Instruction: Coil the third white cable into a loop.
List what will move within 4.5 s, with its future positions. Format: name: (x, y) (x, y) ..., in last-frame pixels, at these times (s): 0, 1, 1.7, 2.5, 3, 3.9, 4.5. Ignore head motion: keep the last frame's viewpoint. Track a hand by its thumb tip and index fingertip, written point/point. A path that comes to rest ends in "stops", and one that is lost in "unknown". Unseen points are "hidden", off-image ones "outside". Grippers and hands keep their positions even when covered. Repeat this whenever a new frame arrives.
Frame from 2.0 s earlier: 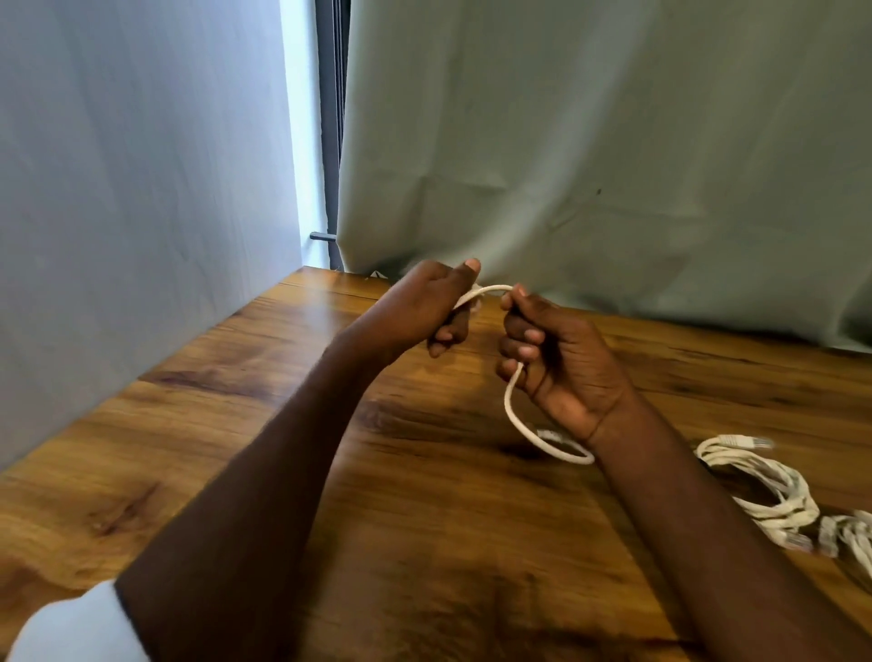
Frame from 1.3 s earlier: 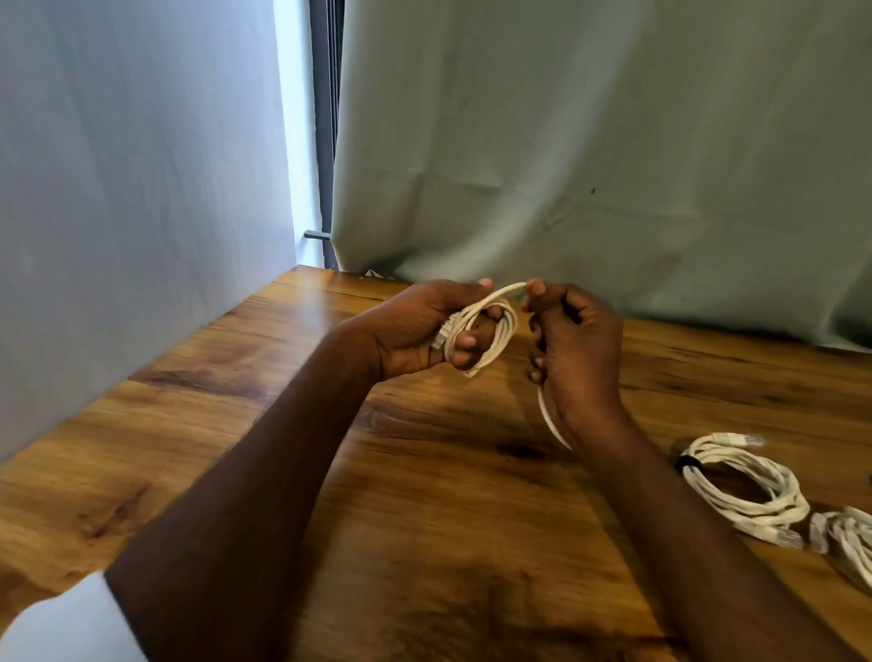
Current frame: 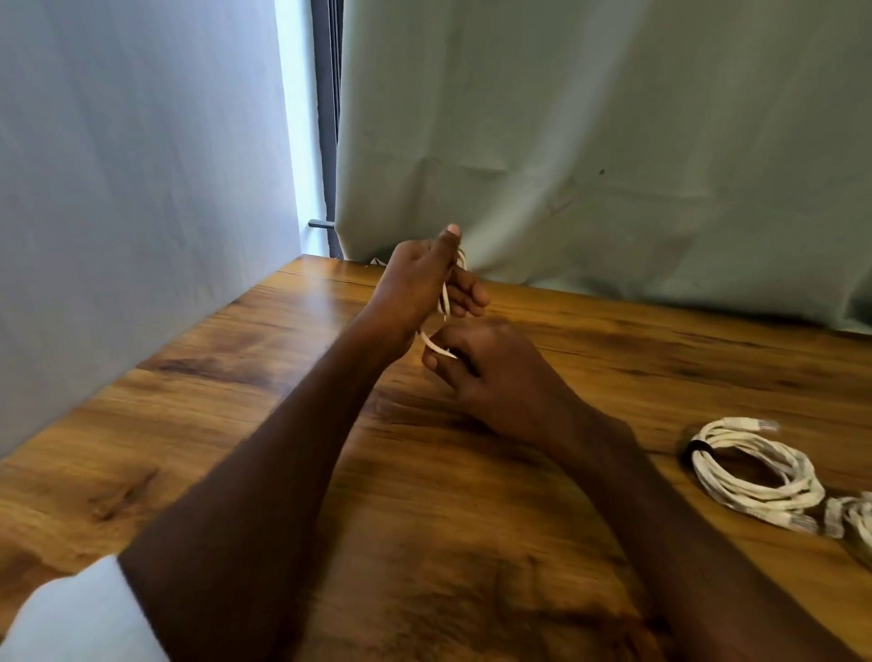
white ethernet cable: (443, 307) (502, 312) (510, 319) (529, 312) (557, 327) (547, 325) (536, 331)
left hand: (451, 228)/(467, 271) (478, 246)/(517, 300) (510, 260)/(526, 299) (507, 269)/(515, 285) (552, 298)/(554, 298) (543, 285)/(553, 300) (521, 289)/(539, 327)
right hand: (427, 354)/(430, 368) (543, 273)/(506, 294) (542, 288)/(509, 290) (561, 283)/(539, 283) (584, 303)/(591, 323) (593, 298)/(571, 300) (550, 291)/(529, 307)

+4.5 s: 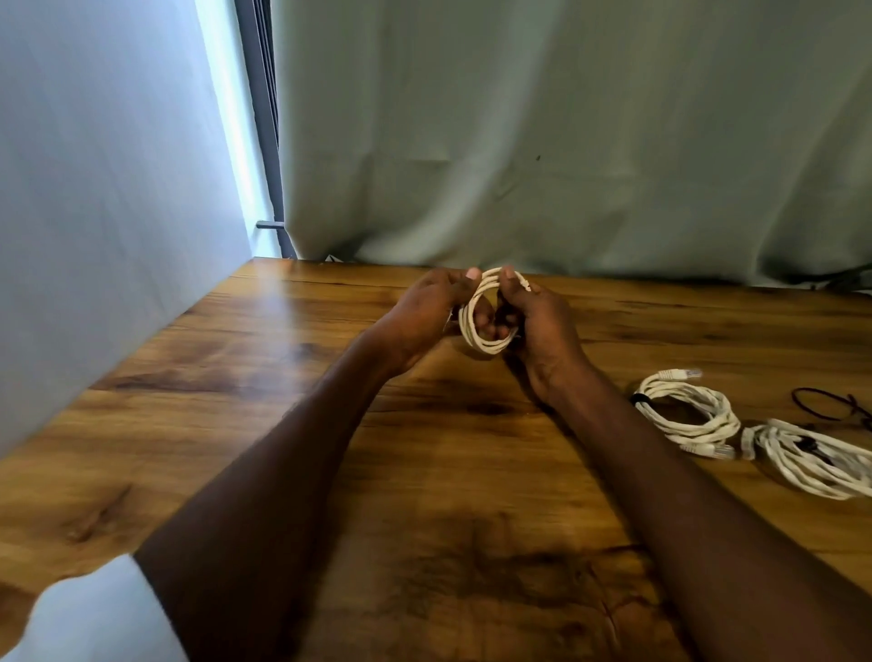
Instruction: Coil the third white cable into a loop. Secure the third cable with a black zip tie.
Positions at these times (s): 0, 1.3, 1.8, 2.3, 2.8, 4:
white ethernet cable: (490, 311) (608, 353) (632, 345) (587, 320) (414, 262) (469, 290)
black zip tie: (834, 407) (834, 407) (832, 406) (777, 296) (461, 299) (462, 317)
left hand: (473, 274)/(492, 307) (599, 314)/(609, 355) (622, 323)/(621, 366) (579, 292)/(584, 334) (393, 245)/(414, 282) (454, 270)/(469, 304)
right hand: (500, 273)/(483, 289) (733, 282)/(712, 279) (854, 419)/outside (783, 269)/(779, 276) (453, 279)/(458, 289) (460, 304)/(453, 301)

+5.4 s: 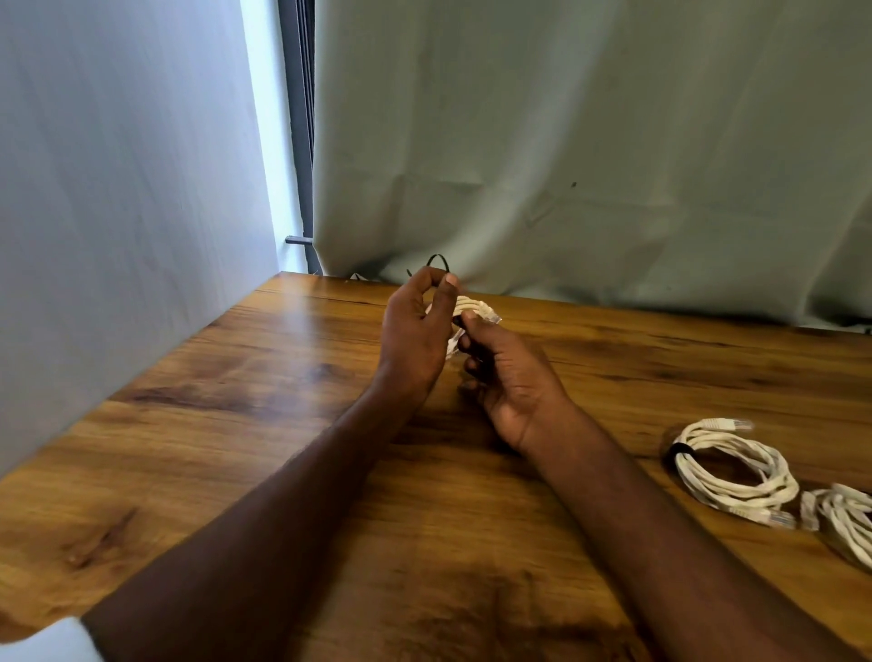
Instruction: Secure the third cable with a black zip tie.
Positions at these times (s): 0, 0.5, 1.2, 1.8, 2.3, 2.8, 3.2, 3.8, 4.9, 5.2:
white ethernet cable: (463, 319) (408, 319) (428, 326) (470, 342) (448, 330) (397, 325) (394, 328) (392, 332) (414, 339) (416, 338)
black zip tie: (441, 276) (438, 304) (462, 329) (498, 368) (489, 339) (443, 317) (445, 317) (446, 313) (428, 341) (437, 339)
left hand: (452, 277)/(459, 296) (389, 277)/(404, 284) (417, 282)/(434, 293) (481, 304)/(487, 312) (447, 286)/(458, 287) (380, 276)/(383, 277) (374, 275)/(369, 281) (379, 278)/(369, 286) (407, 283)/(392, 304) (405, 286)/(388, 304)
right hand: (464, 316)/(452, 324) (462, 297)/(463, 288) (533, 262)/(501, 275) (535, 291)/(512, 286) (526, 292)/(527, 286) (492, 306)/(491, 309) (503, 310)/(506, 315) (497, 296)/(514, 304) (430, 360)/(430, 344) (453, 341)/(452, 321)

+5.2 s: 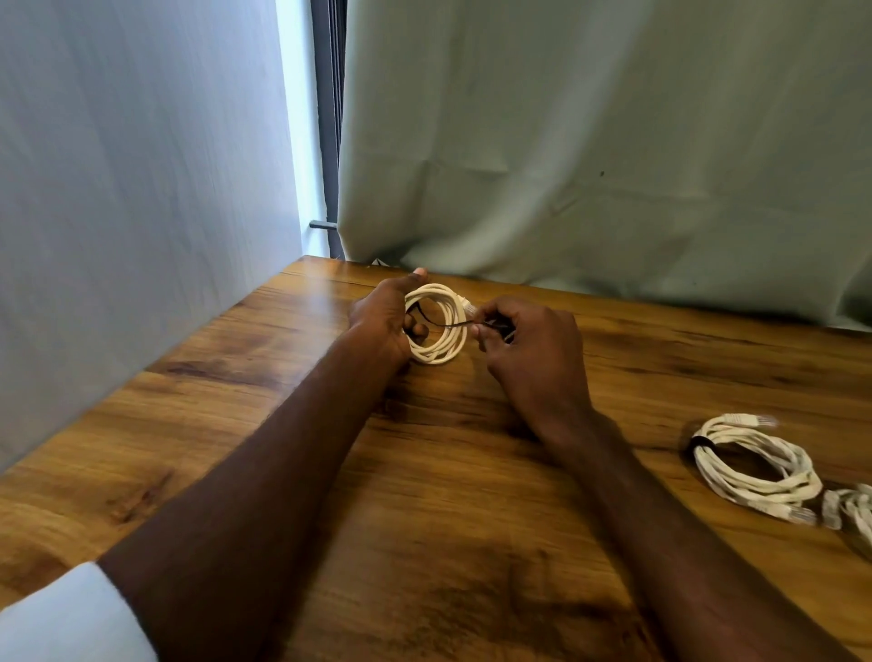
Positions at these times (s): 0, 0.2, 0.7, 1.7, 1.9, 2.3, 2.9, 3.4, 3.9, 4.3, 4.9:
white ethernet cable: (436, 324) (431, 322) (429, 323) (428, 323) (428, 323) (430, 324) (456, 330) (460, 332) (422, 324) stops
black zip tie: (458, 325) (462, 332) (481, 324) (446, 316) (458, 317) (479, 316) (488, 336) (492, 346) (482, 306) (490, 301) (445, 351)
left hand: (427, 271)/(409, 290) (420, 277)/(405, 291) (417, 280)/(398, 293) (419, 266)/(407, 286) (421, 266)/(407, 286) (422, 268)/(408, 285) (466, 264)/(466, 276) (479, 272)/(474, 278) (414, 271)/(400, 288) (413, 283)/(411, 294) (402, 285)/(392, 298)
right hand: (474, 327)/(474, 307) (494, 309)/(491, 299) (509, 299)/(511, 311) (467, 297)/(459, 304) (481, 289)/(475, 294) (508, 277)/(488, 286) (511, 285)/(495, 290) (506, 289)/(504, 289) (528, 279)/(536, 287) (542, 276)/(560, 295) (466, 319)/(482, 315)

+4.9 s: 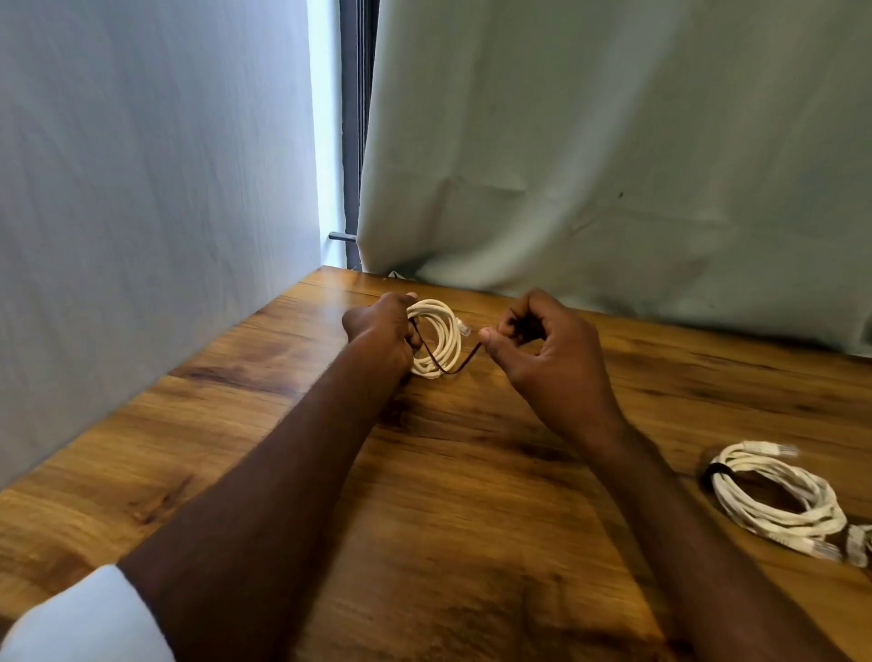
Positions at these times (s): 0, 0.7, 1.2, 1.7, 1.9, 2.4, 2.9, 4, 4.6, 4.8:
white ethernet cable: (435, 338) (475, 344) (515, 336) (520, 340) (525, 344) (533, 334) (520, 322) (530, 333) (520, 337) (512, 339)
black zip tie: (461, 366) (470, 336) (506, 378) (522, 380) (530, 373) (545, 347) hidden (516, 347) (506, 339) (500, 336)
left hand: (419, 299)/(408, 311) (478, 292)/(465, 303) (507, 283)/(499, 291) (517, 288)/(506, 309) (515, 293)/(518, 312) (520, 309)/(528, 311) (494, 295)/(515, 306) (515, 293)/(532, 309) (507, 293)/(516, 299) (499, 291)/(511, 298)
right hand: (483, 336)/(499, 333) (474, 343)/(480, 324) (512, 331)/(498, 338) (533, 310)/(514, 320) (535, 309)/(531, 311) (544, 313)/(530, 320) (504, 323)/(510, 305) (519, 325)/(514, 309) (502, 329)/(502, 311) (500, 329)/(512, 306)

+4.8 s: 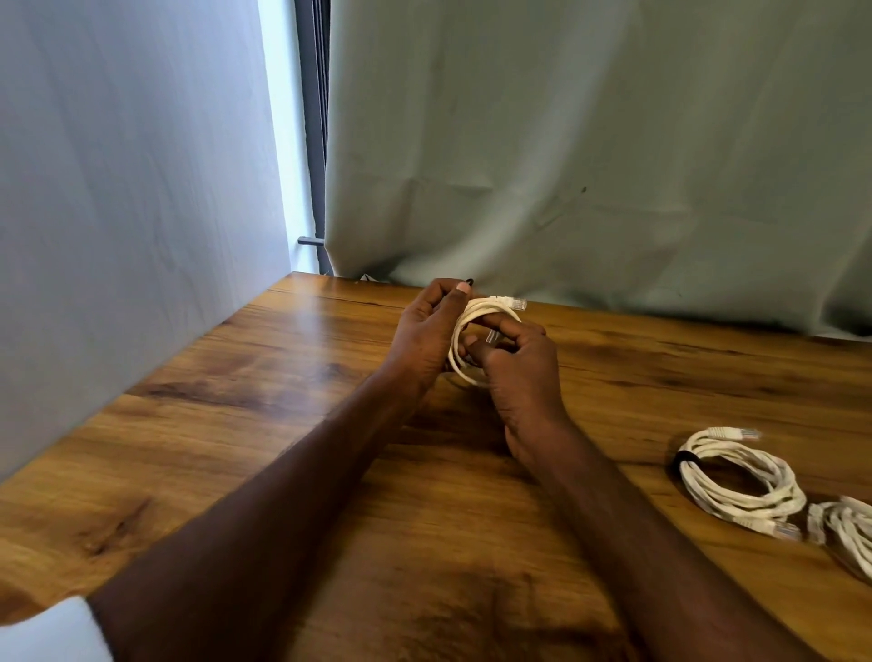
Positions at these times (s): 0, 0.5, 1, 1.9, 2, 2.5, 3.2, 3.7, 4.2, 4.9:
white ethernet cable: (481, 338) (470, 339) (444, 325) (444, 333) (443, 333) (440, 339) (446, 338) (476, 332) (484, 329) (486, 332)
black zip tie: (469, 336) (451, 327) (437, 344) (468, 331) (469, 333) (468, 342) (463, 331) (485, 327) (507, 321) hidden
left hand: (465, 290)/(477, 297) (449, 286)/(456, 297) (402, 278)/(412, 296) (414, 286)/(430, 297) (417, 288)/(431, 300) (413, 290)/(421, 303) (412, 278)/(425, 313) (454, 266)/(452, 311) (466, 273)/(496, 315) (474, 277)/(472, 322)
right hand: (468, 329)/(479, 305) (441, 342)/(455, 313) (451, 341)/(457, 341) (497, 350)/(488, 351) (497, 351)/(488, 352) (491, 364)/(466, 365) (504, 309)/(476, 338) (508, 311)/(513, 331) (518, 302)/(491, 314) (517, 302)/(482, 306)

